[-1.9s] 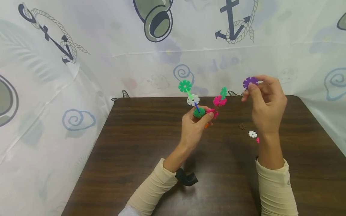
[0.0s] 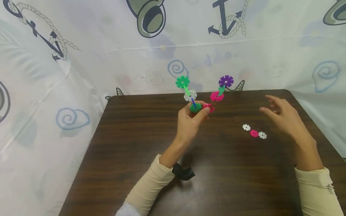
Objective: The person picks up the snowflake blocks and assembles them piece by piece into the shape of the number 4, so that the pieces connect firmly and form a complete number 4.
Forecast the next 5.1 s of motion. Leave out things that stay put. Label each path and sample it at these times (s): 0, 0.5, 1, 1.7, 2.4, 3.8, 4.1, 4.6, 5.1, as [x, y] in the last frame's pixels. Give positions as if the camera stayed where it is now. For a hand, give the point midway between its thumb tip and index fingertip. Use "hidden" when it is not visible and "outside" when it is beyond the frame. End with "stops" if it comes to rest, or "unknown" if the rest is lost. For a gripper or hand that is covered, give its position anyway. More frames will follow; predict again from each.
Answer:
purple snowflake block: [226, 82] [224, 80] [225, 81] [222, 80] [220, 79] [225, 81] [226, 83] [221, 85] [219, 89]
white snowflake block: [263, 135] [263, 135] [262, 136] [263, 109] [248, 104] [230, 101] [229, 102] [227, 104] [223, 106]
right hand: [258, 102] [258, 135] [255, 135] [259, 109] [244, 103] [227, 99] [226, 100] [223, 102] [219, 105]

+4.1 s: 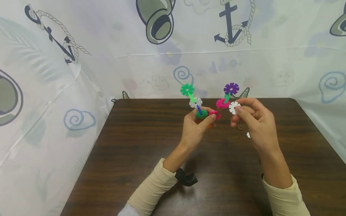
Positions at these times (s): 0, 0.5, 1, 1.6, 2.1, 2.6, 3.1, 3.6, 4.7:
purple snowflake block: [231, 89] [227, 91] [224, 95] [226, 99] [223, 99] [218, 93] stops
white snowflake block: [235, 108] [232, 110] [228, 112] [228, 117] [227, 116] [223, 109] stops
left hand: [210, 114] [212, 113] [209, 112] [213, 115] [212, 115] [206, 111] stops
right hand: [231, 106] [228, 108] [224, 110] [223, 114] [220, 111] [234, 101] [272, 108] [252, 124] [238, 123]

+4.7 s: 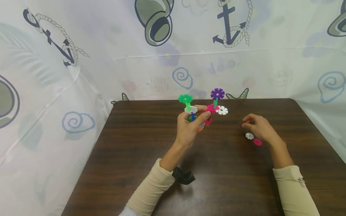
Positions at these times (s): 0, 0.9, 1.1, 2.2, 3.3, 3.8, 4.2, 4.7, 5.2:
purple snowflake block: [217, 94] [218, 94] [218, 94] [219, 97] [214, 95] [217, 95] [216, 93] [217, 93] [225, 99]
brown snowflake block: [243, 122] [242, 108] [239, 110] [234, 111] [229, 108] [227, 111] [227, 112] [227, 113] [231, 119]
right hand: [237, 124] [237, 112] [234, 113] [231, 115] [225, 112] [253, 111] [268, 125] [261, 139] [245, 132]

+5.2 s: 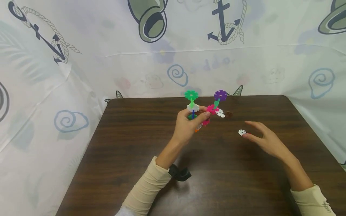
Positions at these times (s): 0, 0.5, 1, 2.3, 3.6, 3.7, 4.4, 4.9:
multicolored snowflake block assembly: [199, 112] [206, 115] [206, 105] [197, 98] [189, 97] [190, 97] [193, 99] [194, 99]
purple snowflake block: [221, 95] [229, 106] [230, 102] [227, 102] [218, 99] [219, 100] [221, 102] [222, 103]
white snowflake block: [220, 113] [224, 123] [218, 117] [208, 112] [199, 108] [200, 109] [202, 111] [203, 111]
brown snowflake block: [228, 115] [229, 124] [219, 123] [207, 116] [198, 112] [199, 113] [201, 115] [202, 116]
pink snowflake block: [251, 138] [251, 138] [251, 138] [251, 138] [251, 138] [251, 138] [232, 125] [233, 107]
left hand: [204, 113] [208, 119] [203, 103] [199, 104] [190, 102] [191, 103] [193, 106] [195, 106]
right hand: [240, 128] [224, 130] [212, 126] [200, 118] [247, 136] [245, 138] [228, 125] [228, 108]

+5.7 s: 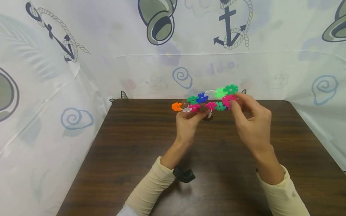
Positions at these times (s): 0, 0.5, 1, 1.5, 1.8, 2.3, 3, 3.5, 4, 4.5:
multicolored snowflake block assembly: [202, 102] [202, 101] [199, 100] [195, 100] [196, 100] [195, 98] [196, 99] [198, 99] [199, 100] [202, 101]
purple snowflake block: hidden hidden hidden hidden hidden [218, 98] [220, 100] [221, 100] [222, 102] [225, 103]
white snowflake block: [210, 114] [210, 113] [208, 113] [205, 112] [204, 111] [203, 110] [203, 110] [205, 111] [206, 112] [209, 113]
brown snowflake block: [208, 118] [208, 116] hidden hidden hidden [202, 113] [203, 113] [204, 113] [205, 115] [207, 116]
pink snowflake block: [229, 101] [213, 101] [208, 98] [204, 98] [204, 98] [204, 96] [204, 97] [206, 97] [207, 99] [211, 100]
white snowflake block: [245, 136] [245, 136] [245, 136] [245, 136] [245, 136] [245, 136] [245, 136] [244, 137] [243, 133] [251, 109]
left hand: [202, 109] [201, 108] [199, 106] [195, 104] [195, 105] [195, 104] [196, 105] [197, 105] [199, 107] [201, 108]
right hand: [226, 99] [215, 98] [208, 98] [202, 99] [205, 102] [246, 128] [241, 135] [236, 137] [236, 132] [243, 109]

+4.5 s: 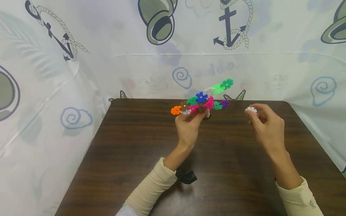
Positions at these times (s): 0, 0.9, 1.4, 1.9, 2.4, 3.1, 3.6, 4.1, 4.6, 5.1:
multicolored snowflake block assembly: [202, 101] [205, 101] [205, 101] [205, 101] [203, 100] [202, 100] [193, 107] [192, 111] stops
purple snowflake block: [225, 104] [228, 111] [230, 112] [229, 112] [227, 111] [229, 112] [220, 115] [217, 121] stops
white snowflake block: [208, 114] [212, 117] [213, 118] [213, 119] [210, 117] [211, 119] [203, 123] [201, 130] stops
brown snowflake block: [207, 117] [211, 122] [211, 122] [211, 122] [209, 121] [210, 123] [202, 127] [201, 134] stops
pink snowflake block: [211, 100] [215, 102] [216, 103] [217, 104] [214, 103] [214, 104] [205, 109] [202, 115] stops
white snowflake block: [251, 110] [221, 96] [219, 94] [217, 96] [214, 96] [213, 96] [205, 102] [202, 106] stops
left hand: [200, 108] [205, 112] [206, 113] [206, 113] [204, 111] [204, 113] [197, 118] [194, 124] stops
right hand: [243, 110] [220, 99] [220, 95] [216, 97] [215, 96] [220, 79] [215, 93] [209, 93] [207, 95] [207, 97]

